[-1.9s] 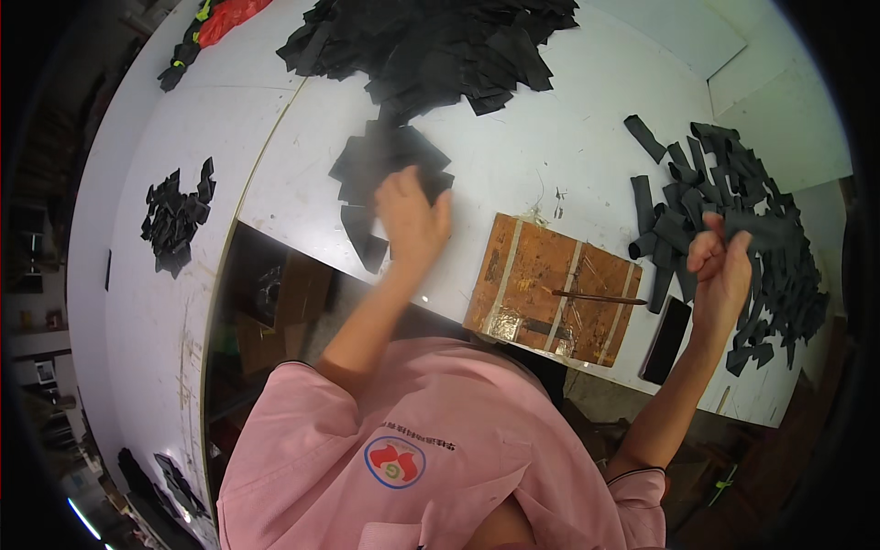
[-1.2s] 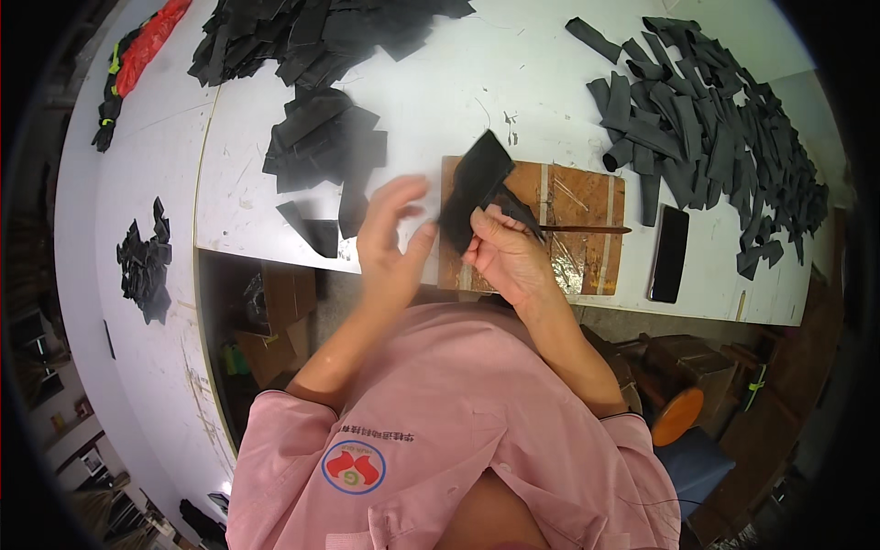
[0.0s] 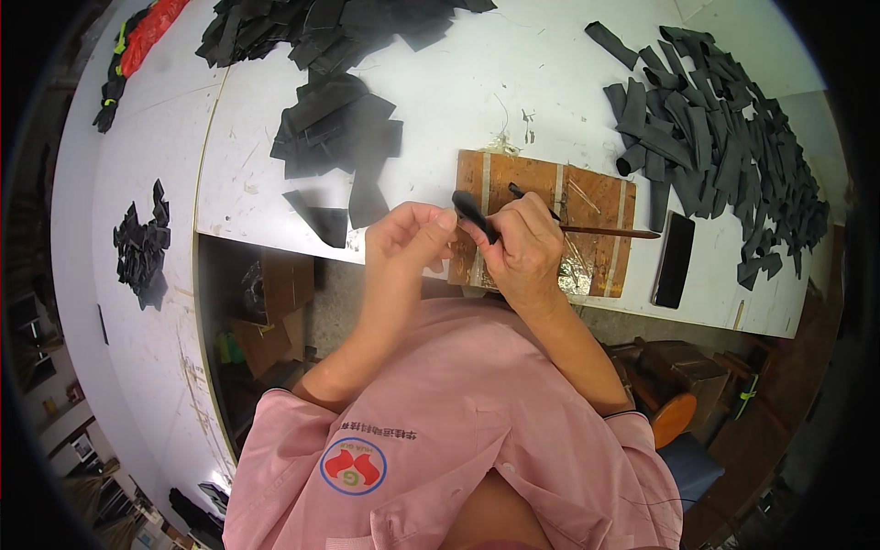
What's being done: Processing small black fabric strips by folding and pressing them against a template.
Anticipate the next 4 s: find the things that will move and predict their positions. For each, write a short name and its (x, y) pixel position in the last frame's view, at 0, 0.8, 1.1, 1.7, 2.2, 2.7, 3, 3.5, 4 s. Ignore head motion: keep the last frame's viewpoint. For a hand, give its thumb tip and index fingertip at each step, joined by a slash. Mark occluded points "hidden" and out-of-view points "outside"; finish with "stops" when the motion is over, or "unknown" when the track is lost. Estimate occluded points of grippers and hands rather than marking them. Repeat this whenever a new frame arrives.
black fabric strip: (474, 216) (425, 223) (399, 208) (434, 233) (519, 267) (618, 235) (583, 187) (587, 246) (610, 240)
left hand: (444, 213)/(450, 226) (406, 222)/(404, 211) (374, 228)/(374, 190) (413, 232)/(409, 182) (515, 250)/(510, 242) (588, 197)/(636, 186) (551, 169)/(589, 158) (580, 240)/(587, 207) (590, 225)/(602, 212)
right hand: (485, 228)/(497, 228) (444, 241)/(455, 241) (436, 241)/(438, 237) (458, 226)/(446, 239) (538, 264)/(549, 263) (650, 222)/(639, 238) (617, 190)/(601, 213) (595, 212)/(587, 230) (598, 251)/(622, 217)

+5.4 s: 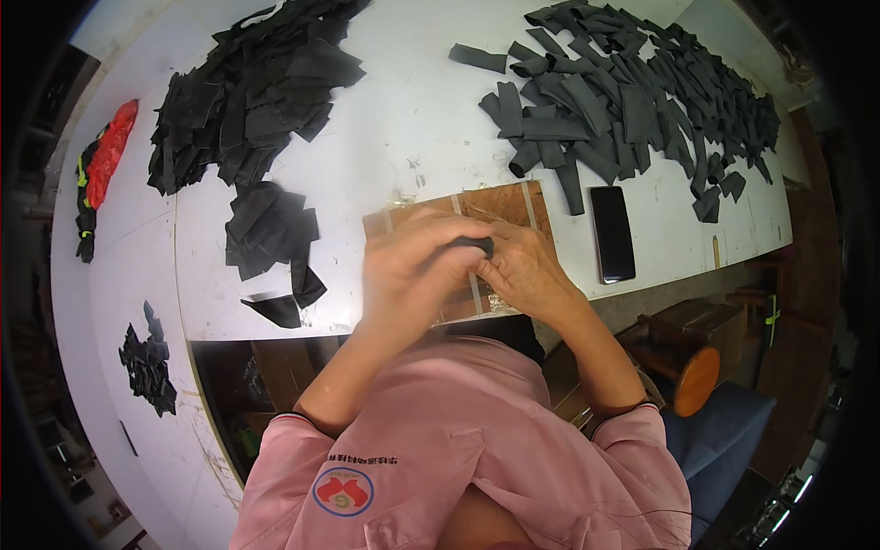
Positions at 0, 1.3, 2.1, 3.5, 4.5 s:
black fabric strip: hidden (412, 265) (426, 291) (394, 269) (438, 320)
left hand: (472, 251)/(478, 228) (390, 276)/(395, 257) (395, 286)/(400, 281) (408, 301)/(408, 298) (414, 328)/(423, 286)
right hand: (462, 262)/(477, 249) (422, 291)/(422, 275) (416, 307)/(433, 304) (420, 302)/(419, 288) (439, 294)/(439, 304)

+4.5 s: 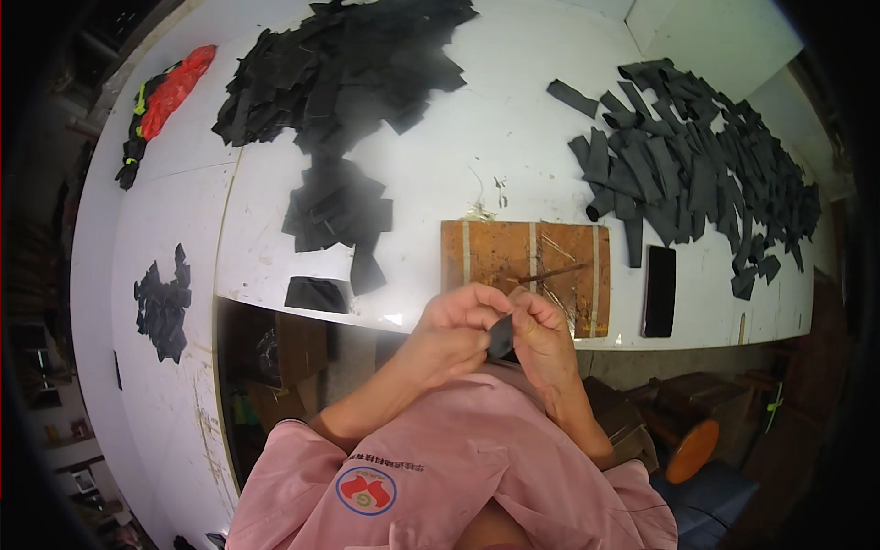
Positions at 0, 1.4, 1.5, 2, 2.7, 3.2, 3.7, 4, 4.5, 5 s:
black fabric strip: (500, 335) (526, 255) (530, 260) (557, 267) (537, 266) (602, 234) hidden hidden hidden hidden
black fabric strip: (316, 294) (316, 294) (316, 294) (316, 294) (316, 294) (316, 294) (371, 271) (451, 308) (481, 354) (474, 350)
left hand: (482, 338)/(500, 300) (520, 262)/(522, 254) (522, 271)/(522, 259) (578, 278)/(578, 257) (516, 264)/(524, 252) (381, 271)/(369, 245) (346, 282)/(354, 274) (422, 309)/(439, 296) (467, 335)/(468, 331) (442, 313)/(453, 319)
right hand: (508, 312)/(507, 321) (541, 289)/(561, 270) (532, 287)/(554, 279) (538, 281)/(536, 273) (533, 286)/(548, 285) (581, 256)/(585, 286) (456, 346)/(466, 315) (465, 309)/(466, 308) (469, 350)/(493, 336) (481, 349)/(494, 345)

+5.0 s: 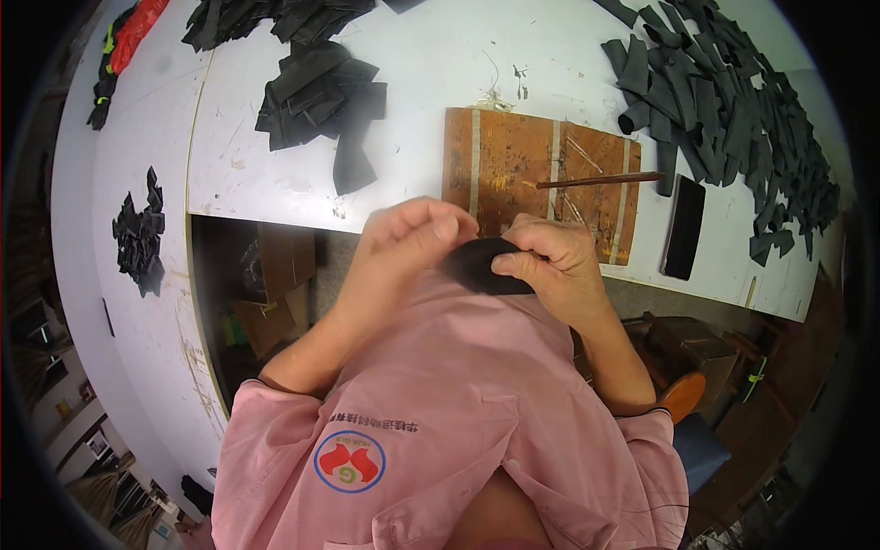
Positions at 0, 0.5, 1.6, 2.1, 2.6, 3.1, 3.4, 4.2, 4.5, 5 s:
black fabric strip: (485, 267) (486, 279) (506, 181) (515, 335) (540, 328) (572, 155) (573, 163) (580, 195) (612, 181) (581, 171)
left hand: (450, 217)/(463, 226) (462, 259)/(467, 257) (485, 213)/(487, 185) (500, 349)/(568, 271) (519, 326)/(617, 287) (550, 130)/(595, 111) (544, 140)/(583, 112) (570, 181)/(583, 161) (599, 184)/(614, 162) (620, 199)/(621, 174)
right hand: (494, 267)/(510, 263) (493, 263)/(503, 246) (508, 217)/(507, 224) (533, 328)/(538, 309) (591, 302)/(585, 296) (617, 139)/(604, 164) (605, 145)/(592, 171) (589, 165)/(583, 183) (621, 166)/(614, 163) (582, 192)/(598, 188)

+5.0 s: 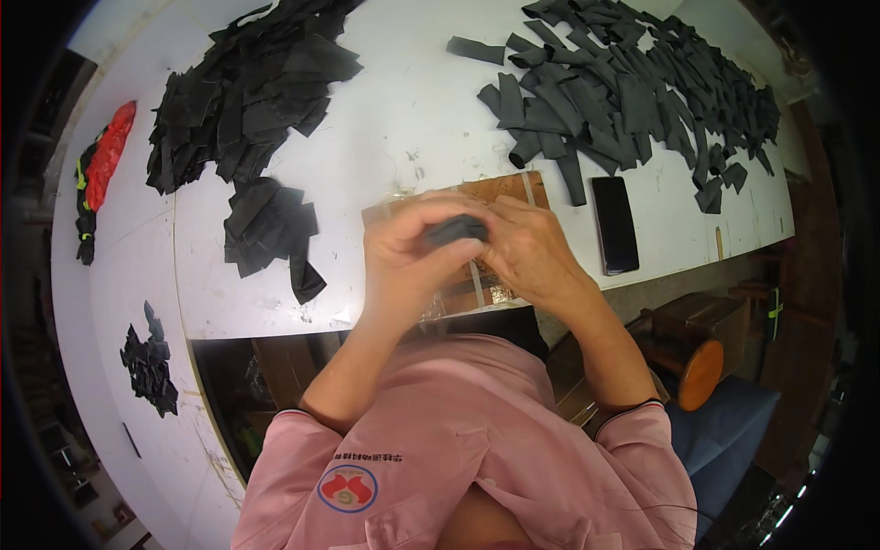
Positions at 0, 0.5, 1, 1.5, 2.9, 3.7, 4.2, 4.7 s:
black fabric strip: (305, 278) (305, 278) (305, 278) (305, 278) (385, 269) (451, 321) (426, 339) (425, 287)
left hand: (475, 245)/(473, 223) (487, 241)/(487, 232) (461, 239)/(472, 216) (431, 229)/(442, 219) (370, 291)/(371, 285) (415, 302)/(421, 291) (404, 330)/(411, 326) (419, 316)/(414, 312)
right hand: (468, 246)/(484, 236) (462, 250)/(462, 234) (461, 250)/(461, 230) (462, 252)/(481, 243) (406, 296)/(397, 263) (436, 325)/(447, 312) (441, 345)/(445, 332) (425, 320)/(431, 299)

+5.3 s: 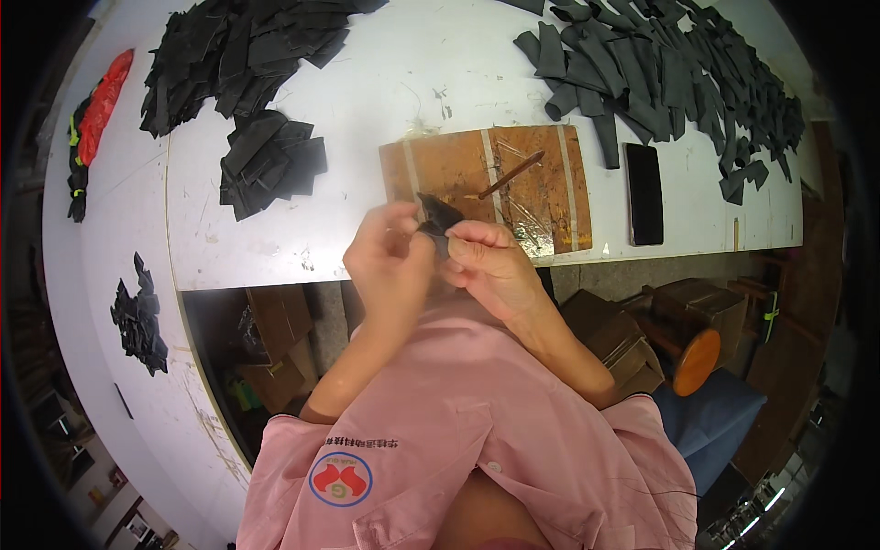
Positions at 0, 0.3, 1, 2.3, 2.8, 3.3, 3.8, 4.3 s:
black fabric strip: (437, 223) (449, 237) (594, 221) (513, 160) (502, 160) outside hidden hidden
black fabric strip: hidden hidden hidden hidden hidden (292, 156) (453, 215) (466, 183)
left hand: (420, 240)/(419, 219) (428, 251)/(432, 217) (509, 188)/(536, 124) (505, 174)/(504, 157) (460, 147)/(485, 147) (337, 155)/(324, 142) (382, 230)/(398, 218) (403, 246)/(397, 219)
right hand: (458, 241)/(450, 247) (460, 226)/(460, 246) (577, 166)/(569, 193) (494, 202)/(516, 185) (498, 199)/(514, 186) (676, 55)/(618, 64) (451, 196)/(424, 220) (441, 194)/(434, 191)

